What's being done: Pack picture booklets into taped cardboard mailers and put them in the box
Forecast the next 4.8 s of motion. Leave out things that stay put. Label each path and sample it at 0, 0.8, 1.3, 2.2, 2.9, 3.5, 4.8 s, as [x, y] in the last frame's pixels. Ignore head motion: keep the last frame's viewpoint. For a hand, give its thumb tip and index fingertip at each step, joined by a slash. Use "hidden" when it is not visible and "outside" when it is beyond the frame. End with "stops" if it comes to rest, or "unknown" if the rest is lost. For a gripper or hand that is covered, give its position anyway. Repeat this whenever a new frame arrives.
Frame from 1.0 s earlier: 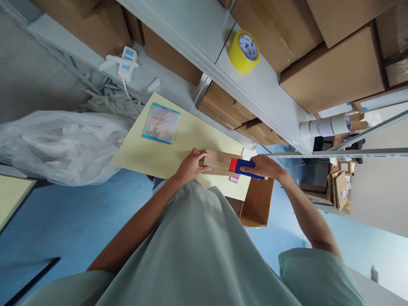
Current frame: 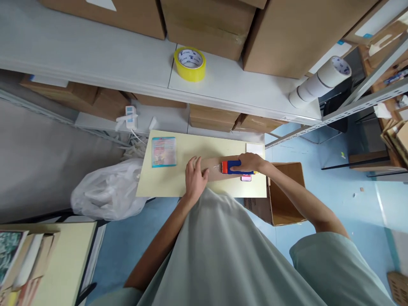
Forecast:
small brown cardboard mailer: [212, 168] [225, 167] [225, 168] [225, 168] [226, 170] [227, 178] [221, 168]
orange and blue tape dispenser: [236, 167] [253, 164] [258, 164] [256, 165] [257, 142] [234, 84] [239, 85]
left hand: [209, 170]/[203, 157] [217, 179]/[219, 157] [216, 179]/[220, 158] [216, 179]/[219, 158] [230, 174]/[226, 146] [246, 141]/[241, 102] [202, 166]/[199, 176]
right hand: [230, 171]/[239, 166] [247, 168]/[258, 166] [252, 168]/[263, 164] [252, 168]/[260, 164] [257, 144]/[264, 143] [236, 91]/[241, 84] [242, 164]/[238, 166]

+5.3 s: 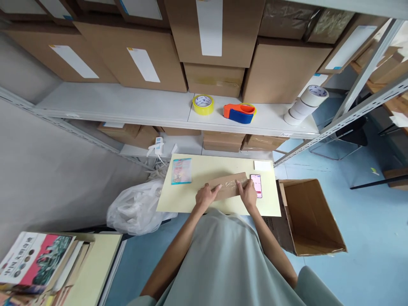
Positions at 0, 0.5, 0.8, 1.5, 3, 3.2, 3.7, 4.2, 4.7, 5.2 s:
small brown cardboard mailer: [228, 186] [223, 173] [218, 176] [219, 184] [223, 180] [222, 180] [221, 182] [221, 179] [218, 177] [216, 175]
left hand: [220, 185]/[210, 189] [221, 181]/[207, 184] [208, 188]/[204, 193] [202, 190]/[201, 177] [207, 183]/[207, 176] [206, 187]/[202, 177] [209, 196]/[203, 176] [209, 196]/[203, 175] [183, 175]/[173, 173] [187, 170]/[170, 174]
right hand: [238, 180]/[245, 183] [232, 175]/[245, 170] [238, 183]/[238, 182] [238, 184]/[237, 181] [239, 181]/[237, 175] [241, 182]/[239, 171] [237, 167]/[236, 172] [236, 162]/[238, 172] [240, 169]/[244, 173] [239, 178]/[242, 185]

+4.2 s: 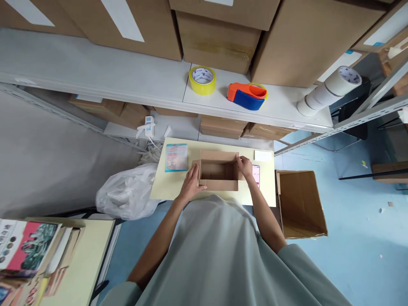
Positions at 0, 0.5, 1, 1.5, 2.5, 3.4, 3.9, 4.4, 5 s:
small brown cardboard mailer: [219, 171] [216, 169] [215, 168] [215, 167] [240, 168] [218, 170] [220, 172] stops
picture booklet with blue edges: [177, 157] [175, 157] [175, 157] [184, 157] [213, 158] [218, 168] [213, 175] [218, 172] [221, 173]
left hand: [205, 187]/[199, 165] [177, 163]/[166, 160] [181, 158]/[162, 160] unknown
right hand: [237, 154]/[237, 163] [242, 163]/[245, 167] [240, 173]/[242, 179] [230, 164]/[230, 168] [224, 167]/[226, 160] [232, 168]/[222, 163] [226, 174]/[217, 171] [230, 177]/[224, 173] [231, 186]/[235, 175]

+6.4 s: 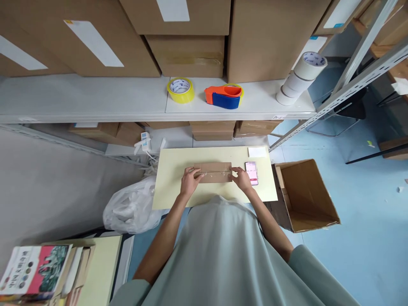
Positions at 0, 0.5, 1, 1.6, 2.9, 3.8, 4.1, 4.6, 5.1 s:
small brown cardboard mailer: [213, 173] [213, 171] [212, 170] [208, 169] [183, 171] [176, 169] stops
orange and blue tape dispenser: [224, 96] [224, 96] [224, 96] [224, 96] [221, 101] [210, 164] [206, 168] [203, 175] [211, 164]
left hand: [202, 174]/[200, 169] [205, 172]/[199, 168] [203, 169]/[197, 171] [199, 170]/[196, 172] [178, 142]/[184, 144] [179, 167]/[181, 160] [177, 170]/[180, 161] [180, 172]/[186, 175] [179, 171]/[183, 173]
right hand: [231, 175]/[229, 169] [225, 170]/[229, 168] [226, 169]/[228, 169] [229, 168]/[228, 168] [217, 110]/[225, 99] [207, 176]/[211, 164] [204, 181]/[207, 166] [199, 181]/[208, 173] [199, 170]/[222, 171]

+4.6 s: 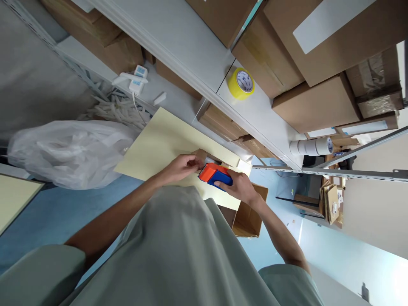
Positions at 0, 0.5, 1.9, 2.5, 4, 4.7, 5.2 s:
small brown cardboard mailer: [204, 161] [204, 161] [199, 161] [200, 164] [209, 171] [214, 173] [217, 172]
orange and blue tape dispenser: [215, 176] [238, 176] [216, 165] [216, 169] [230, 177] [225, 177] [229, 176]
left hand: [205, 166]/[203, 168] [189, 157]/[187, 157] [192, 162]/[192, 155] [206, 174]/[209, 155] [199, 174]/[203, 160] [209, 171]/[205, 159] [212, 168]/[204, 155]
right hand: [214, 182]/[222, 177] [234, 179]/[247, 188] [214, 166]/[230, 173] [212, 170]/[226, 177] [224, 180]/[235, 182] [222, 178]/[224, 174] [226, 176]/[229, 176]

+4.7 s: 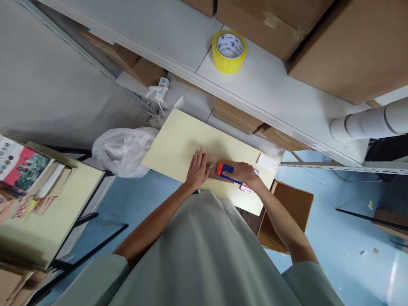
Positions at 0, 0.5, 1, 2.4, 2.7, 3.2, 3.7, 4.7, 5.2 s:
small brown cardboard mailer: [213, 167] [216, 167] hidden [217, 167] [216, 167] [202, 152] stops
orange and blue tape dispenser: [229, 173] [235, 171] [262, 177] [245, 171] [243, 173] [233, 178] [223, 184] [231, 187] [228, 180]
right hand: [224, 173]/[230, 169] [229, 172]/[237, 172] [258, 178]/[266, 180] [243, 167]/[242, 176] [241, 169]/[241, 178] unknown

